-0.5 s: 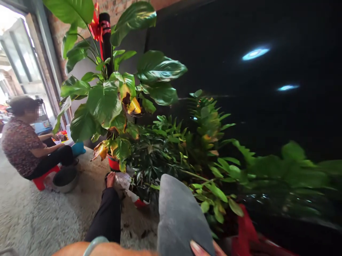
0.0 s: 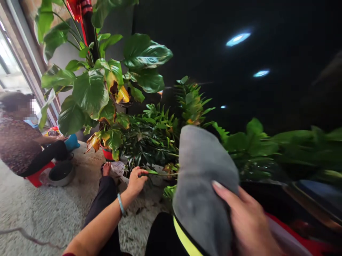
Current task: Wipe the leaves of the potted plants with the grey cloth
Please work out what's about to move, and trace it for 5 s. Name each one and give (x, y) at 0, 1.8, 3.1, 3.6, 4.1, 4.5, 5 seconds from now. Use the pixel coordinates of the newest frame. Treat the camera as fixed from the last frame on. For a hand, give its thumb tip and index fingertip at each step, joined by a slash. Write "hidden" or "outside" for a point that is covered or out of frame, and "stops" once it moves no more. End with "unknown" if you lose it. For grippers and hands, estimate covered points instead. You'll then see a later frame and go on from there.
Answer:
grey cloth with yellow underside: (206, 192) (216, 228) (180, 168) (180, 189) (145, 201) (142, 180) (146, 169)
left hand: (145, 178)/(147, 173) (151, 179)/(151, 172) (150, 186)/(148, 170) (130, 172)/(130, 165) (131, 171)/(131, 161) (132, 172)/(134, 162) (133, 173)/(135, 164)
right hand: (207, 181)/(205, 178) (237, 246)/(230, 239) (181, 167)/(180, 165) (185, 175)/(184, 175) (149, 179)/(148, 180) (145, 164)/(145, 166) (148, 164)/(149, 165)

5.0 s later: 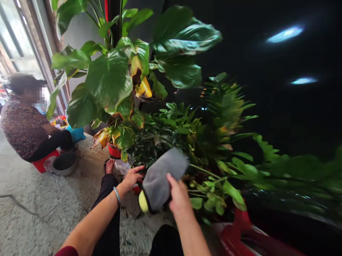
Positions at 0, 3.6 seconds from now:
grey cloth with yellow underside: (162, 180) (136, 172)
left hand: (143, 178)/(146, 168) (123, 169)/(124, 162)
right hand: (166, 174)/(166, 175) (135, 166)/(136, 167)

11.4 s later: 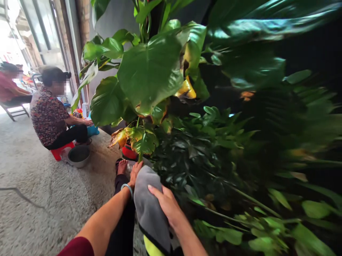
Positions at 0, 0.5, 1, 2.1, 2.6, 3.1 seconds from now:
grey cloth with yellow underside: (151, 211) (154, 213) (157, 216) (165, 227) (160, 199) (161, 206)
left hand: (144, 171)/(144, 163) (143, 172)/(143, 162) (144, 175)/(144, 162) (144, 178)/(146, 163) unknown
right hand: (150, 180)/(149, 181) (151, 181)/(150, 183) (158, 187)/(156, 189) (178, 208)/(176, 208) (160, 184)/(156, 182) (162, 184)/(158, 184)

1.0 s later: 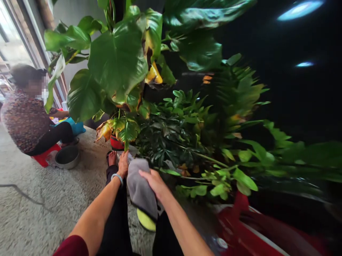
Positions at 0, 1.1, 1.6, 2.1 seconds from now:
grey cloth with yellow underside: (142, 193) (150, 200) (143, 178) (145, 183)
right hand: (140, 168)/(139, 170) (158, 181)/(157, 182) (142, 166)/(139, 165) (143, 165)/(141, 166)

